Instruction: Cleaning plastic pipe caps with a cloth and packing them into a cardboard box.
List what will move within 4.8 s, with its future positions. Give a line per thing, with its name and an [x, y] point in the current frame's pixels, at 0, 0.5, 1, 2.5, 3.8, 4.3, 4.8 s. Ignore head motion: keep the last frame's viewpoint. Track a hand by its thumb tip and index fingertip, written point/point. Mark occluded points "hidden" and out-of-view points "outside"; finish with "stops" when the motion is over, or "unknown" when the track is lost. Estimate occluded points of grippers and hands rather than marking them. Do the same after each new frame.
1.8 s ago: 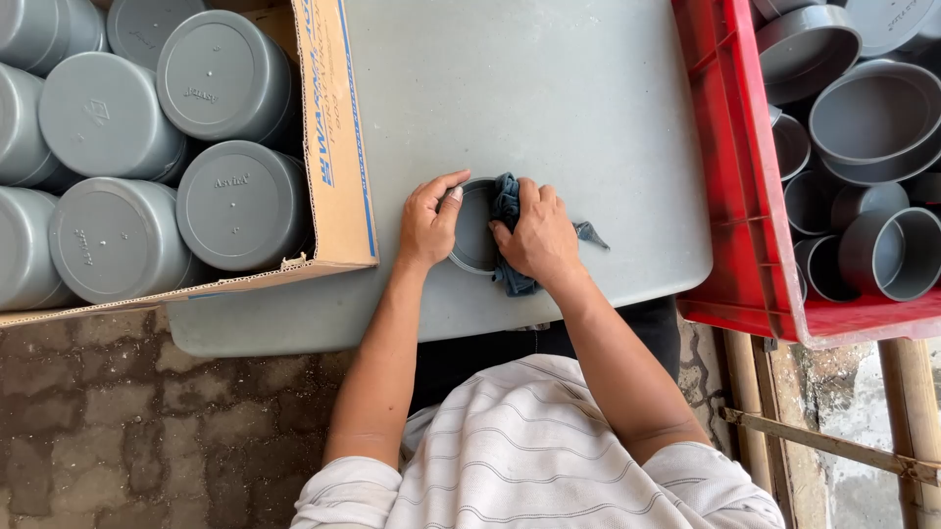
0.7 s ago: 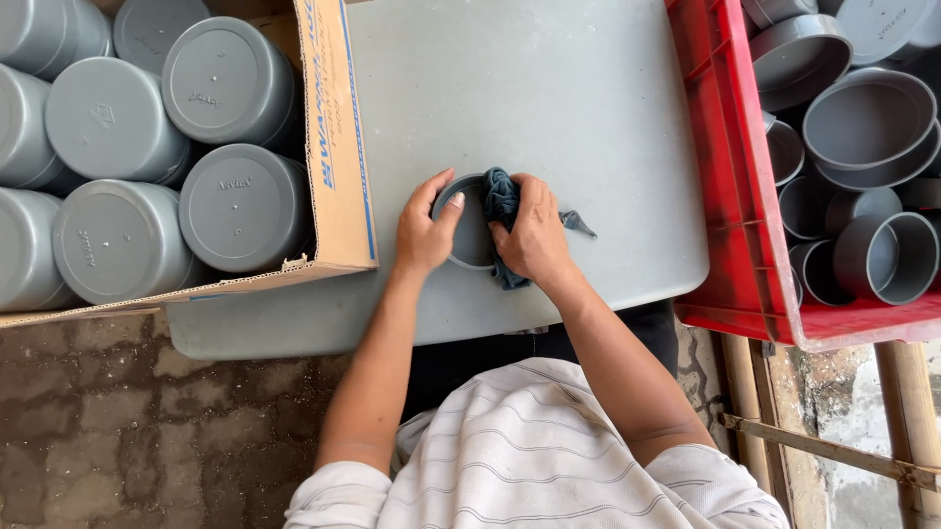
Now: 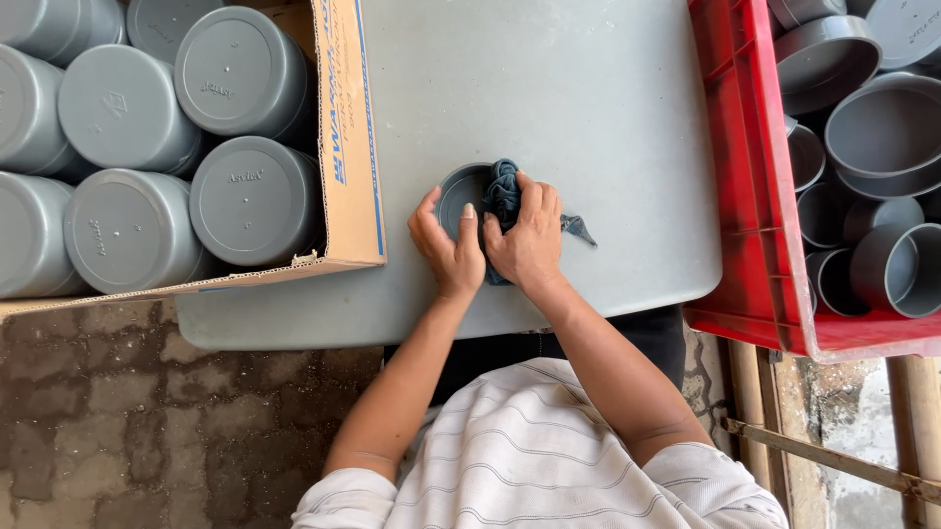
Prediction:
left hand: [467, 209]/[439, 191] [468, 186]/[461, 166] [472, 203]/[444, 180] [455, 185]/[446, 176] [470, 205]/[445, 180] [454, 197]/[451, 177] [450, 190]/[456, 179]
right hand: [492, 214]/[516, 177] [498, 221]/[515, 179] [507, 211]/[519, 172] [512, 217]/[522, 178] [506, 212]/[518, 173] [530, 202]/[535, 178] [449, 252]/[466, 203]

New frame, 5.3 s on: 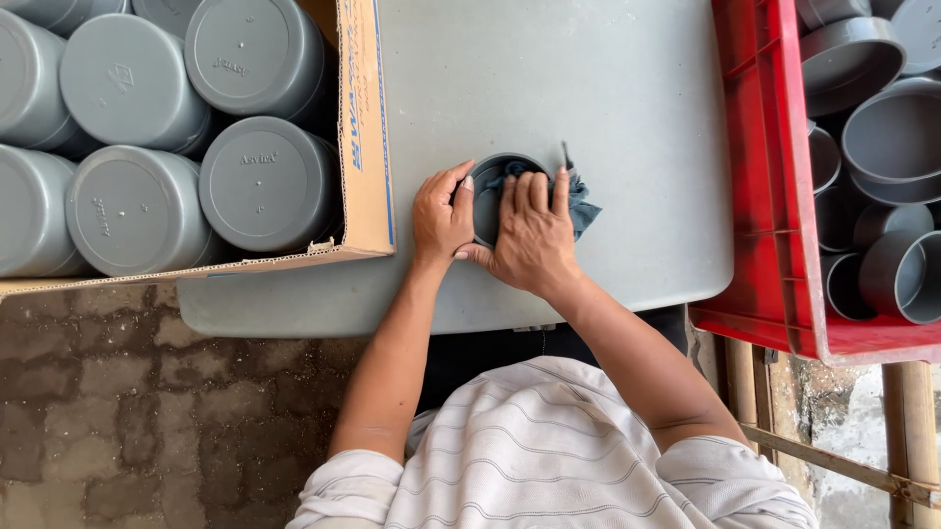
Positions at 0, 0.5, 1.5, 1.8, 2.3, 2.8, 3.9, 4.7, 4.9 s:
grey plastic pipe cap: [509, 201] [513, 208] [513, 201] [511, 197] [485, 174] [502, 187] [466, 150] outside outside
dark blue cloth: [547, 198] [546, 206] [541, 205] [536, 204] [582, 186] [560, 233] stops
left hand: [467, 181]/[476, 161] [476, 184]/[485, 166] [473, 178]/[478, 163] [467, 176]/[474, 162] [430, 180]/[427, 158] [463, 194]/[450, 210] [478, 258]/[424, 151] outside outside
right hand: [456, 260]/[511, 183] [464, 265]/[489, 195] [475, 251]/[493, 190] [488, 229]/[510, 228] [548, 196]/[571, 166] [495, 249]/[502, 184] [454, 259]/[460, 117] outside outside

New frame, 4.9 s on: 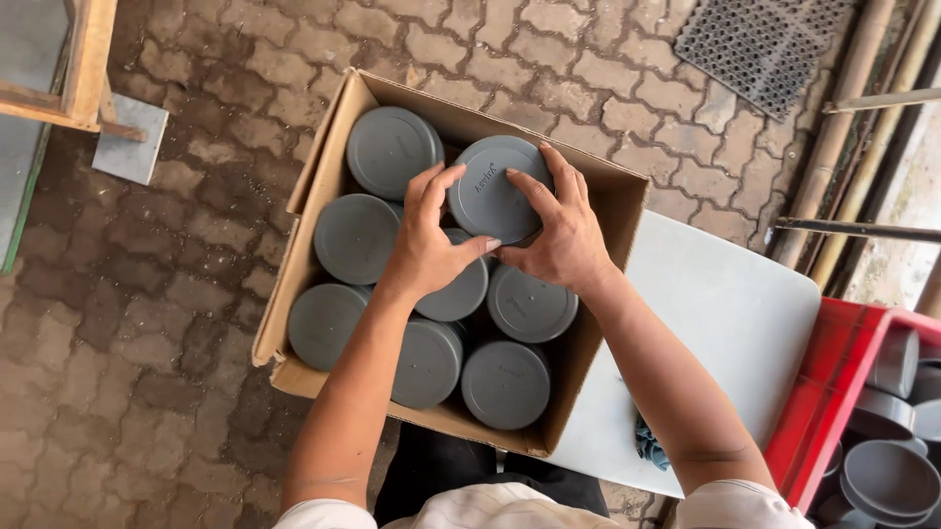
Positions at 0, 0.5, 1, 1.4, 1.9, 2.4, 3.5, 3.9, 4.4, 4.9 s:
grey plastic pipe cap: [500, 190] [481, 179] [483, 172] [478, 179] stops
left hand: [495, 245]/[462, 169] [474, 206]/[447, 150] [477, 207]/[461, 180] [486, 228]/[471, 193] [606, 369]/[615, 331] [664, 458]/[661, 418] outside outside outside outside
right hand: [493, 248]/[512, 170] [484, 228]/[486, 161] [486, 219]/[490, 159] [499, 222]/[507, 175] [627, 308]/[643, 292] [673, 398]/[687, 393] outside outside outside outside

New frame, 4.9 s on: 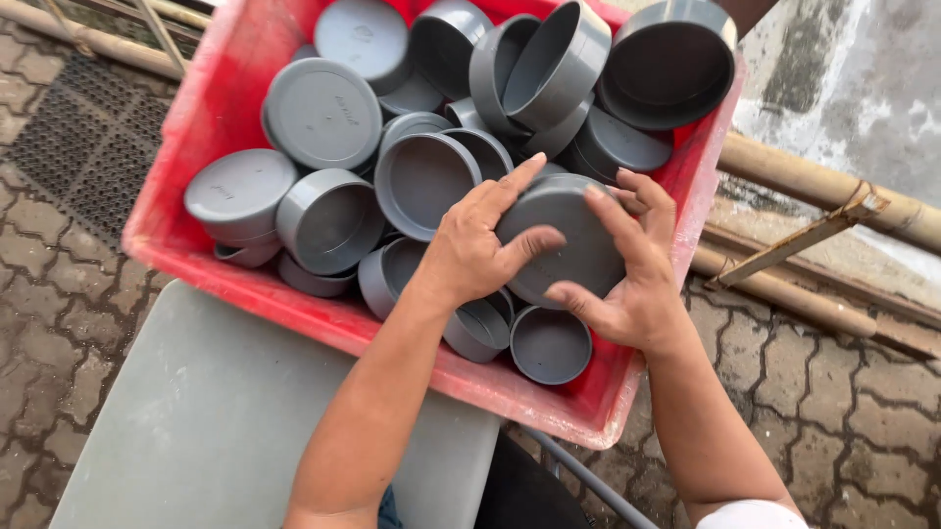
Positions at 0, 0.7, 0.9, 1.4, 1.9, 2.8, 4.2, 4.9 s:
dark blue cloth: [388, 510] [388, 510] [388, 510] [388, 510] [341, 490] outside outside outside
grey plastic pipe cap: [565, 240] outside outside outside outside outside outside outside
left hand: [563, 235]/[540, 154] outside outside outside outside outside outside outside
right hand: [542, 294]/[591, 189] outside outside outside outside outside outside outside

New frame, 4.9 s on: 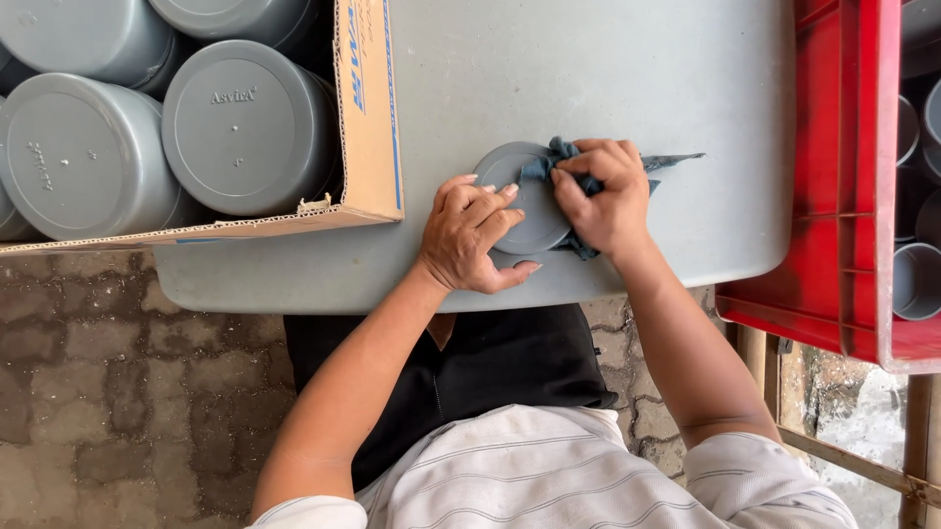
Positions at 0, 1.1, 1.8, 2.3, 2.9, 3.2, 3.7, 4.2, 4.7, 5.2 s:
dark blue cloth: [579, 182] [571, 175] [574, 173] [561, 199] [567, 206] [586, 171] [581, 193] [582, 203] [581, 198] [582, 189]
left hand: [535, 259]/[519, 217] [528, 247]/[521, 190] [529, 245]/[519, 201] [525, 236]/[517, 172] [527, 235]/[524, 169] [530, 248]/[525, 198] [550, 262]/[519, 211] [544, 245]/[517, 174] [527, 240]/[519, 183] [529, 246]/[513, 178]
right hand: [560, 169]/[564, 172] [548, 173]/[550, 175] [542, 174]/[549, 180] [525, 211]/[534, 217] [526, 224]/[534, 226] [551, 170]/[555, 174] [545, 205]/[551, 207] [539, 214]/[536, 210] [545, 197]/[534, 175] [543, 182]/[538, 168]

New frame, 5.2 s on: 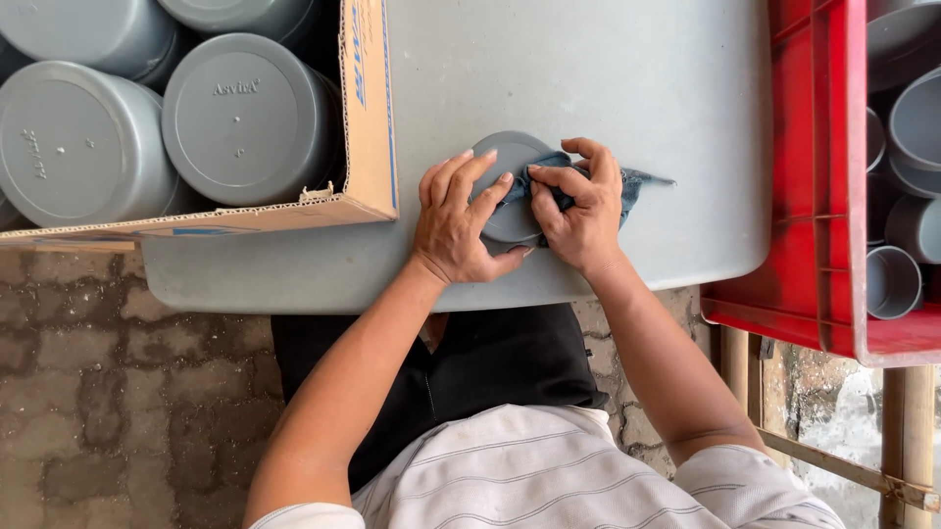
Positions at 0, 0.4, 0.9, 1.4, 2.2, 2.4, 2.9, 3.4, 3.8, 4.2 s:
dark blue cloth: [576, 188] [571, 192] [571, 194] [587, 203] [580, 202] [578, 202] [570, 205] [581, 205] [581, 216] [567, 237]
left hand: [524, 246]/[509, 178] [523, 236]/[506, 182] [524, 249]/[511, 192] [531, 259]/[520, 186] [517, 256]/[515, 177] [519, 242]/[509, 171] [516, 236]/[509, 171] [524, 253]/[507, 185] [519, 265]/[504, 194] [512, 256]/[504, 195]
right hand: [538, 183]/[533, 169] [519, 197]/[526, 178] [520, 198]/[525, 182] [528, 204]/[532, 189] [525, 201]/[527, 186] [521, 202]/[526, 186] [512, 231]/[507, 213] [530, 202]/[527, 184] [533, 190]/[533, 178] [517, 232]/[517, 215]

